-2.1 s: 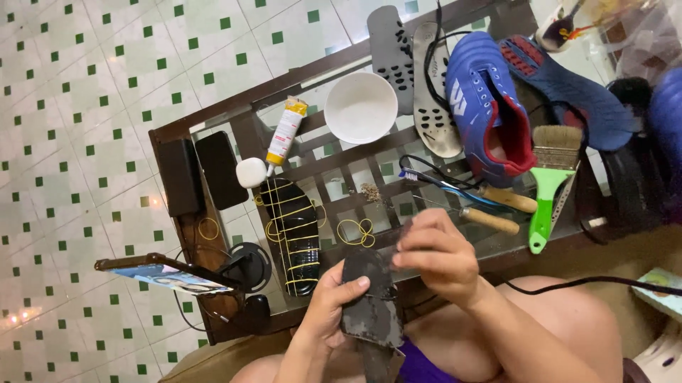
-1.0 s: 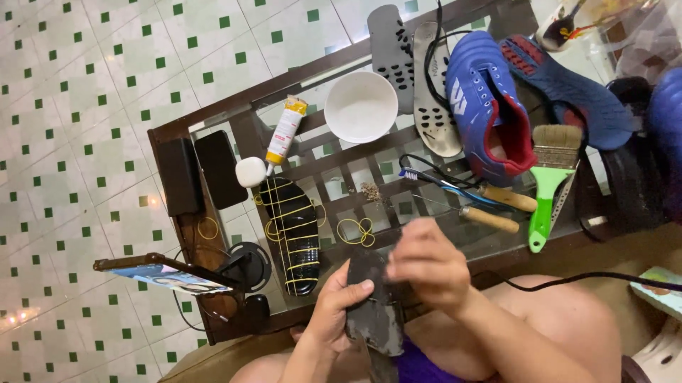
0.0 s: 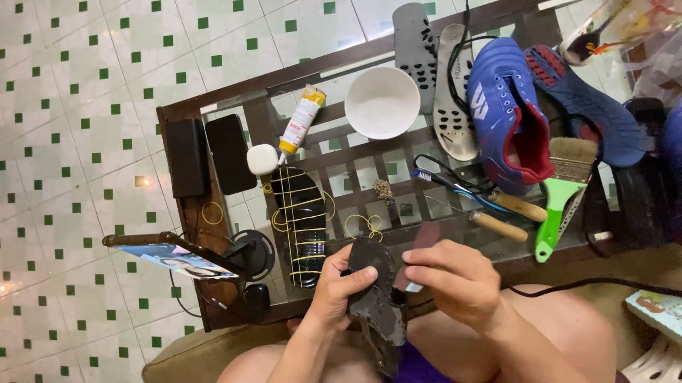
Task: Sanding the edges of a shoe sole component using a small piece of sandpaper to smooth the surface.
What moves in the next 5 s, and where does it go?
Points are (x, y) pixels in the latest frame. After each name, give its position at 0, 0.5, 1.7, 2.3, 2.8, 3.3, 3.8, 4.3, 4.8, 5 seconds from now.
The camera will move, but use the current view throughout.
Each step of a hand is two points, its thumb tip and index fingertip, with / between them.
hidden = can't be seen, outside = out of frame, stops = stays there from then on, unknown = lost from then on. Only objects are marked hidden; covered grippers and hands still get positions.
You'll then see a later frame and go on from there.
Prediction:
black slide sandal: (378, 304) (384, 315) (390, 308) (392, 306) (389, 294) (386, 294) (389, 287) (391, 287) (388, 277) (390, 276)
small reddish-brown sandpaper piece: (417, 255) (416, 233) (431, 245) (432, 232) (427, 230) (434, 210) (415, 218) (420, 223) (437, 209) (418, 261)
left hand: (376, 270)/(377, 261) (386, 280)/(390, 267) (392, 274)/(392, 266) (396, 274)/(399, 261) (387, 261)/(388, 249) (382, 263)/(383, 259) (380, 260)/(381, 256) (383, 260)/(385, 253) (381, 256)/(380, 247) (384, 256)/(379, 254)
right hand: (423, 273)/(411, 269) (426, 254)/(411, 249) (431, 263)/(424, 257) (432, 250)/(425, 243) (411, 253)/(418, 245) (415, 230)/(420, 226) (407, 240)/(410, 235) (413, 246)/(414, 238) (450, 235)/(431, 222) (417, 276)/(416, 279)

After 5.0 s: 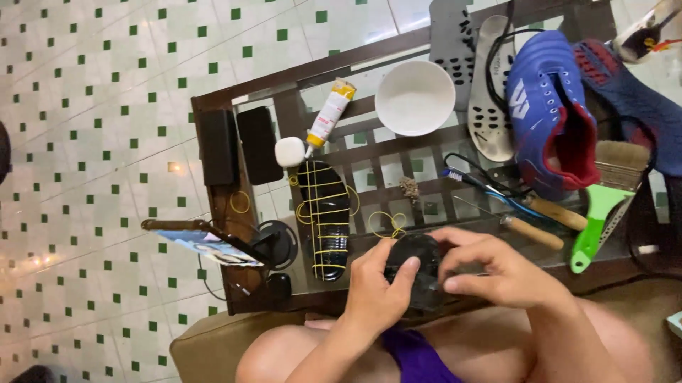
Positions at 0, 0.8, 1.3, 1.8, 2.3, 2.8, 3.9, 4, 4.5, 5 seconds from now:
black slide sandal: (416, 279) (439, 253) (441, 246) (441, 244) (441, 244) (442, 245) (440, 241) stops
small reddish-brown sandpaper piece: (447, 266) (477, 254) (476, 246) (477, 246) (478, 246) (477, 245) (475, 241) stops
left hand: (410, 258)/(406, 256) (380, 278)/(378, 265) (171, 355)/(156, 358) (200, 281)/(176, 244) (209, 259)/(184, 229) (189, 259)/(172, 227) (162, 252)/(160, 219) (163, 252)/(160, 220) (163, 251)/(162, 220) (242, 249)/(141, 215)
right hand: (444, 281)/(443, 284) (468, 229)/(466, 232) (467, 220)/(466, 222) (468, 219)/(467, 221) (467, 219)/(465, 220) (468, 218)/(465, 220) (468, 214)/(465, 217) stops

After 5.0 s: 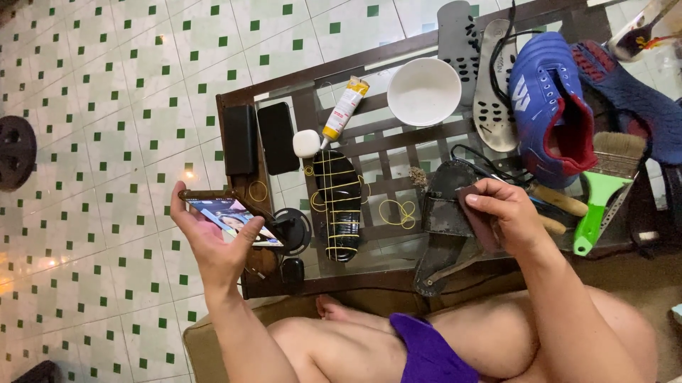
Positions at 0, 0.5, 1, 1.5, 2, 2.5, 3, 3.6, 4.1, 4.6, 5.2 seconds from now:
left hand: (266, 216)/(179, 181) (236, 222)/(183, 191) (192, 227)/(175, 196) (218, 234)/(193, 200) (198, 221)/(198, 200) (172, 226)/(197, 196) (179, 237)/(161, 212) (172, 225)/(199, 199) (169, 229)/(184, 206) (211, 245)/(191, 211) (223, 242)/(199, 207)
right hand: (473, 193)/(470, 196) (473, 195)/(470, 197) (473, 194)/(470, 197) (473, 193)/(470, 196) (471, 193)/(469, 196) (471, 194)/(469, 197) (471, 198)/(469, 201) (469, 197)/(467, 200) (465, 199)/(463, 202) (460, 199)/(458, 200) (459, 200)/(458, 202)

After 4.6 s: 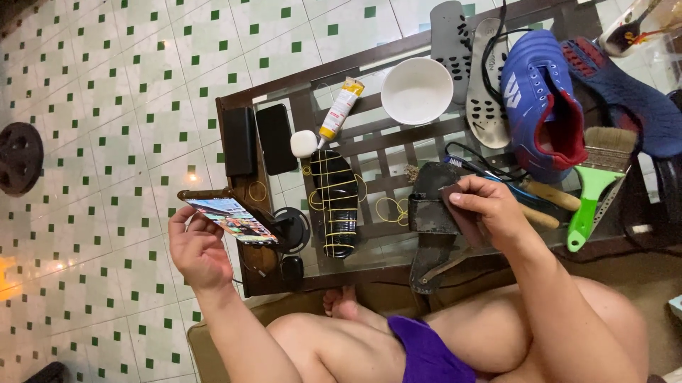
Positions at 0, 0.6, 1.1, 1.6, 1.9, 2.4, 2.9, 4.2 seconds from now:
black slide sandal: (433, 222) (435, 222) (435, 221) (434, 227) (433, 225) (430, 236) (426, 245) (427, 266)
small reddish-brown sandpaper piece: (462, 216) (464, 216) (465, 216) (464, 220) (468, 220) (475, 200) (458, 186) (446, 212)
left hand: (211, 244)/(191, 211) (222, 240)/(199, 206) (221, 237)/(189, 205) (400, 255)/(385, 233) (442, 226)/(434, 208) (449, 235)/(444, 236) (449, 245)/(444, 247) (408, 222)/(459, 237)
right hand: (454, 196)/(452, 197) (453, 197)/(452, 199) (454, 197)/(454, 199) (453, 200)/(454, 200) (458, 197)/(455, 197) (470, 184)/(462, 177) (473, 182)/(456, 192) (447, 208)/(448, 206)

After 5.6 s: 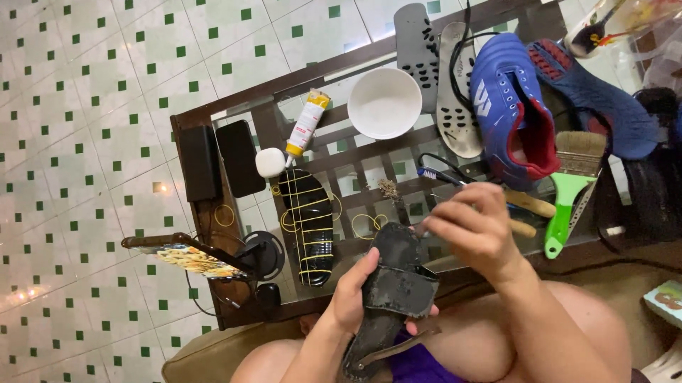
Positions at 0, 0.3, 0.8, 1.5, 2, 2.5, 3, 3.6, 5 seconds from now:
left hand: (376, 248)/(427, 261) (379, 246)/(427, 271) (382, 249)/(425, 264) (388, 255)/(425, 286) (393, 256)/(419, 285) (395, 257)/(425, 275) (399, 259)/(425, 271) (376, 248)/(413, 263) (376, 251)/(424, 258)
right hand: (411, 236)/(425, 227) (416, 236)/(425, 232) (405, 251)/(418, 243) (416, 238)/(420, 231) (407, 249)/(416, 242) (421, 230)/(422, 229) (415, 233)/(419, 232) (414, 233)/(422, 230) (416, 253)/(423, 243)

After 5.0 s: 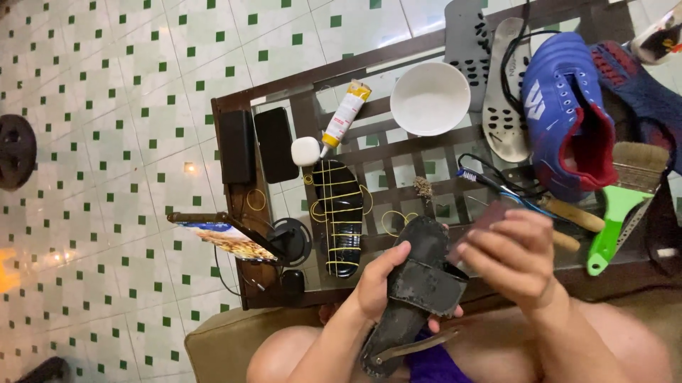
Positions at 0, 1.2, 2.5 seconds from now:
black slide sandal: (419, 294) (417, 284) (473, 254)
small reddish-brown sandpaper piece: (477, 229) (500, 210) (506, 250)
left hand: (410, 245)/(459, 258) (419, 254)/(434, 262) (239, 254)/(216, 232)
right hand: (453, 252)/(463, 243) (497, 214)/(493, 216) (493, 222)/(495, 224)

